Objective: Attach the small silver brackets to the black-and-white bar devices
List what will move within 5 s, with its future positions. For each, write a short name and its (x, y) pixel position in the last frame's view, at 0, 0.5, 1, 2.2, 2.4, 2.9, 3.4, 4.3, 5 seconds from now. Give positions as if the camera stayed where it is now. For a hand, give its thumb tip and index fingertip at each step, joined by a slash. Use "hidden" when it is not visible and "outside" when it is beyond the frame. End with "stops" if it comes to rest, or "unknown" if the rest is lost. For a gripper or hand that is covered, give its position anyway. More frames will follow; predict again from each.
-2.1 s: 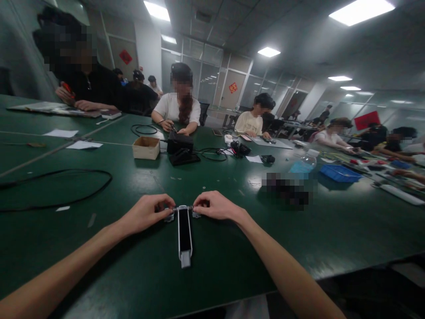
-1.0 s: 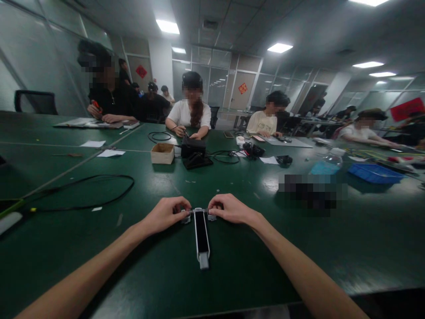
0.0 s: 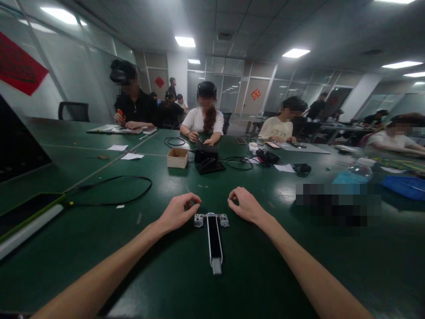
left hand: (200, 206)/(201, 206) (207, 211)/(209, 212) (199, 217)/(200, 220) (202, 216)/(201, 216) (203, 217)/(200, 217) (202, 217)/(200, 217) (203, 217)/(200, 217) (203, 216)/(200, 217) (204, 207)/(198, 218)
right hand: (229, 201)/(230, 202) (209, 212)/(208, 213) (225, 216)/(225, 216) (223, 218)/(223, 218) (223, 218)/(222, 215) (223, 218)/(223, 216) (223, 218)/(223, 216) (223, 218)/(223, 217) (216, 213)/(220, 211)

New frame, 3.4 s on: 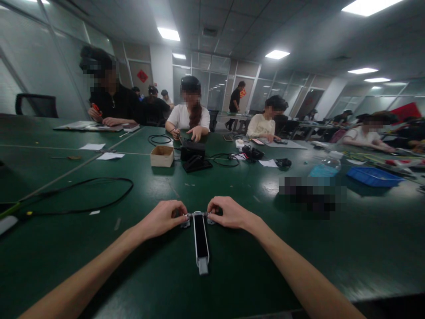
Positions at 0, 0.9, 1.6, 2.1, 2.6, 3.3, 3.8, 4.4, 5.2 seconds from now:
black-and-white bar device: (201, 241) (201, 241) (201, 243) (202, 244) (238, 193) hidden hidden hidden hidden
small silver bracket: (185, 222) (186, 222) (184, 224) (184, 223) (226, 186) (243, 178) stops
left hand: (188, 217)/(186, 217) (189, 217)/(186, 218) (189, 207)/(184, 219) (187, 202)/(184, 216) (183, 203)/(181, 215) (185, 207)/(181, 217) (186, 209)/(182, 217) stops
right hand: (210, 217)/(209, 215) (209, 217)/(210, 215) (202, 212)/(206, 210) (192, 230)/(198, 224) (234, 188)/(239, 187) (247, 179)/(244, 174) (248, 183)/(241, 175) stops

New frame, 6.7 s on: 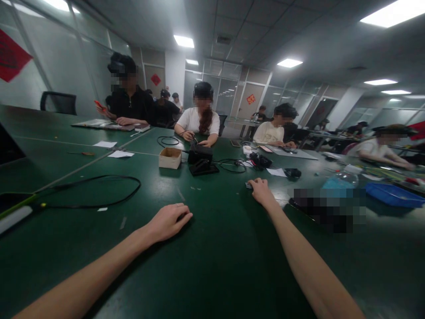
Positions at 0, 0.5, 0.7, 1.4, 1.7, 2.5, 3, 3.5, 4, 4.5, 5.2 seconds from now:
right hand: (255, 191)/(248, 184) (250, 185)/(247, 184) (249, 185)/(248, 184) (243, 186)/(244, 186) (243, 186)/(244, 187) (265, 186)/(263, 184) stops

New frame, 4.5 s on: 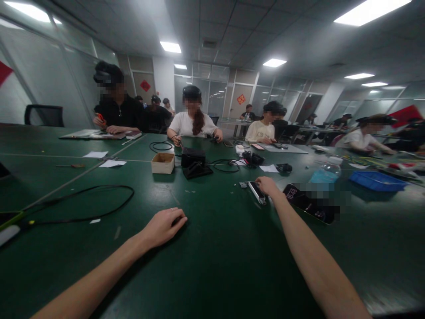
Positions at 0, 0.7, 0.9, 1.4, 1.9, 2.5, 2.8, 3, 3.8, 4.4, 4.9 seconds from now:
right hand: (259, 183)/(256, 182) (260, 184)/(257, 182) (259, 184)/(256, 183) (259, 184)/(256, 183) (260, 183)/(259, 185) (240, 183)/(240, 183) (249, 181)/(251, 180) (250, 191)/(256, 190) (253, 190)/(257, 188) (255, 191)/(257, 187) (254, 187)/(257, 189)

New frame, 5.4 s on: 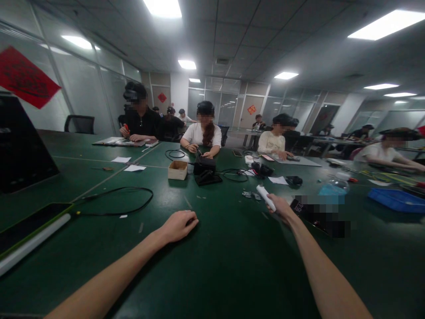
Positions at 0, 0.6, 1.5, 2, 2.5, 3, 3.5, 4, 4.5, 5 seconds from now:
black-and-white bar device: (266, 198) (265, 205) (199, 237) stops
small silver bracket: (246, 194) (246, 194) (246, 195) (246, 195) (242, 199) (238, 204) (232, 209) stops
small silver bracket: (256, 197) (256, 197) (256, 197) hidden hidden hidden (238, 215) stops
left hand: (197, 222)/(195, 225) (197, 222)/(195, 225) (196, 215)/(203, 216) stops
right hand: (267, 195)/(265, 201) (264, 200)/(262, 207) (232, 200)/(233, 199) (246, 188)/(250, 186) (230, 208)/(230, 199) (217, 207)/(219, 195) (241, 209)/(242, 201) (283, 210)/(285, 217) (286, 211)/(286, 217) (290, 211)/(290, 216)

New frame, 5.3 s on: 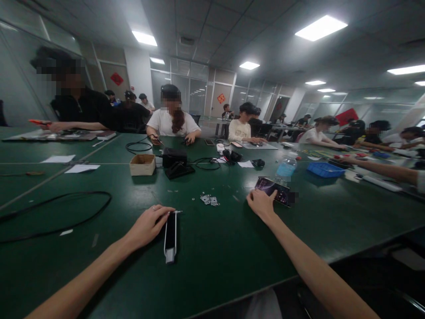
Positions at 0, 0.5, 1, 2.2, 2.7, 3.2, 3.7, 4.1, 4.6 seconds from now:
black-and-white bar device: (171, 235) (172, 234) (172, 235) (176, 237) (177, 238) (179, 240) stops
right hand: (250, 194)/(251, 198) (245, 196)/(245, 198) (243, 196)/(244, 198) (220, 204)/(219, 206) (208, 205)/(206, 204) (189, 215)/(185, 215) (184, 218)/(182, 219) (189, 222)/(186, 215) (248, 184)/(249, 190)

